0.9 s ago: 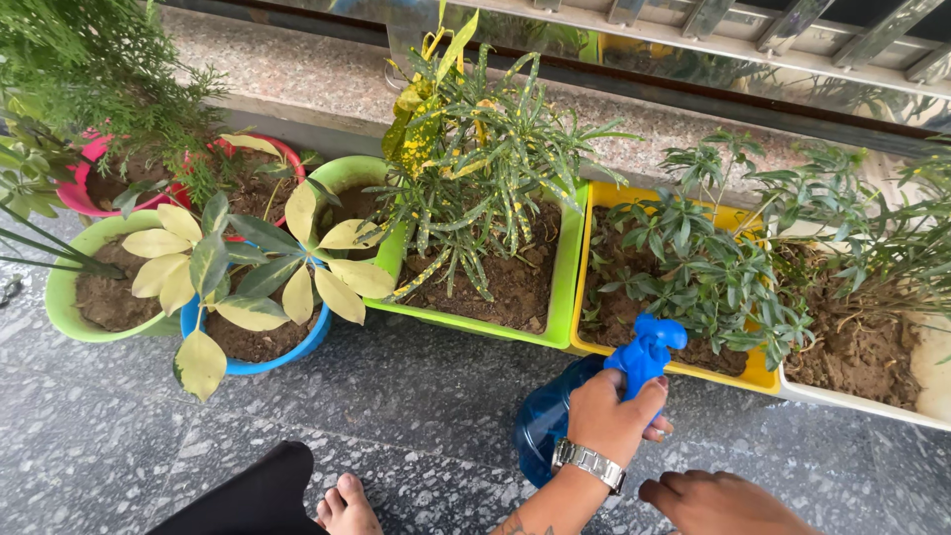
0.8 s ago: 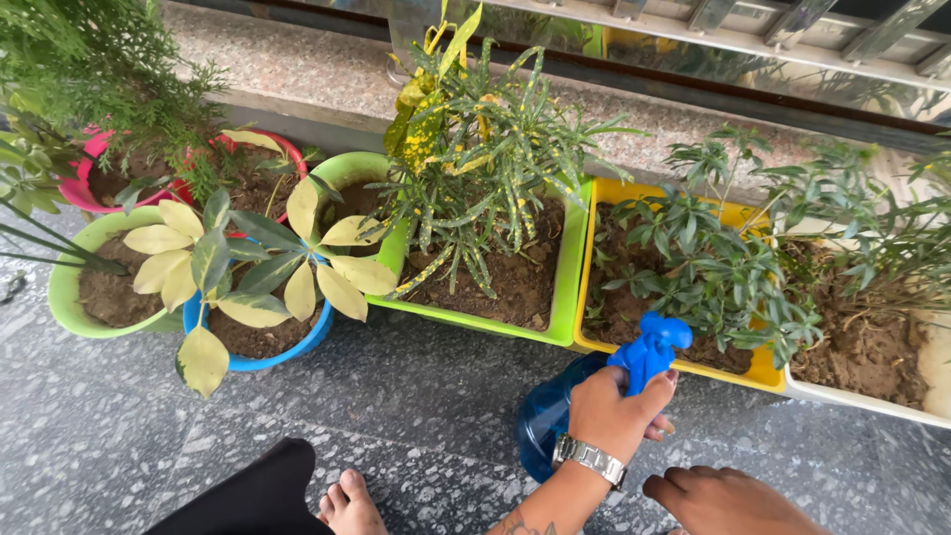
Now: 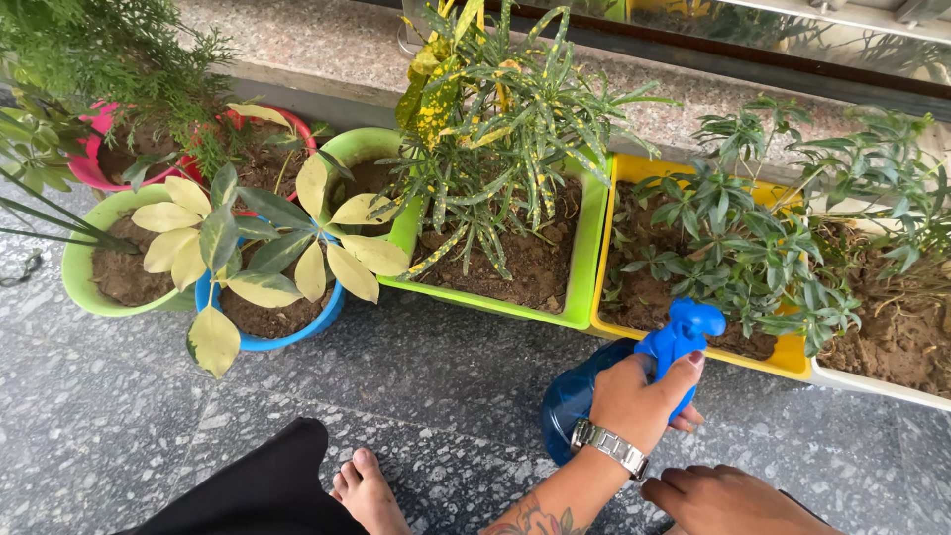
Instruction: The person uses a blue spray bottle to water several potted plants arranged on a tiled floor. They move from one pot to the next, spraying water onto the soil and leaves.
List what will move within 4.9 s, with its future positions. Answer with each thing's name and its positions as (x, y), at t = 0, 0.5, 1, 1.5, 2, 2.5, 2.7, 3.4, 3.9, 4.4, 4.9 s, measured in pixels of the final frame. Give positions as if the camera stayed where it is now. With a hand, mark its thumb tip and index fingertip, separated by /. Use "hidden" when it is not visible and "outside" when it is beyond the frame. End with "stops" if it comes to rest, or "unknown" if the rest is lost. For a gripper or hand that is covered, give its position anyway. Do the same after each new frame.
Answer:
blue spray bottle: (617, 382) (620, 380) (619, 378) (626, 383) (622, 381) (628, 379) (627, 379) (629, 377) (632, 378) (628, 373) (638, 365)
left hand: (696, 362)/(683, 392) (692, 359)/(691, 379) (696, 363)/(674, 383) (700, 366)/(683, 384) (699, 370)/(680, 383) (699, 369)/(679, 380) (708, 372)/(681, 386) (710, 375)/(680, 383) (714, 378)/(679, 387) (702, 366)/(674, 378) (694, 370)/(677, 374)
right hand: (675, 529)/(653, 489) (680, 504)/(677, 458) (727, 378)/(702, 420) (729, 361)/(680, 382) (715, 357)/(671, 373) (717, 360)/(677, 372) (725, 353)/(683, 371) (714, 357)/(679, 375) (715, 356)/(678, 372) (708, 354)/(660, 370) (700, 358)/(654, 369)

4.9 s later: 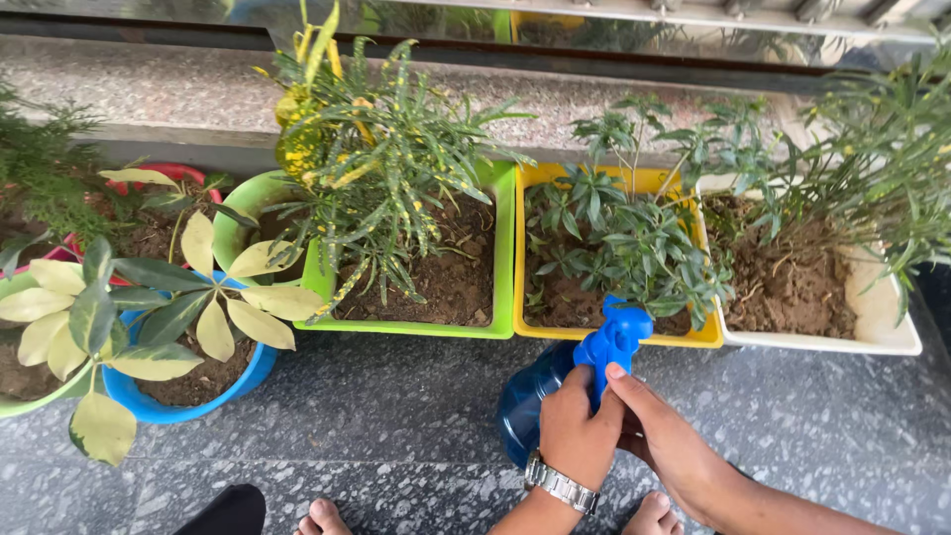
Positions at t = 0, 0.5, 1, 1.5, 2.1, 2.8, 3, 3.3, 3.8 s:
blue spray bottle: (566, 385) (582, 378) (586, 374) (584, 383) (577, 388) (573, 391) (574, 388) (583, 389) (599, 396)
left hand: (616, 382)/(604, 387) (619, 382)/(610, 378) (627, 375)/(618, 375) (625, 379)/(617, 388) (625, 387)/(610, 398) (620, 383)/(607, 397) (621, 383)/(604, 395) (621, 382)/(609, 392) (632, 371)/(625, 377)
right hand: (618, 370)/(584, 385) (617, 373)/(595, 376) (624, 370)/(599, 374) (624, 369)/(597, 380) (622, 378)/(594, 393) (616, 372)/(588, 393) (616, 372)/(588, 391) (621, 370)/(593, 386) (656, 357)/(610, 372)

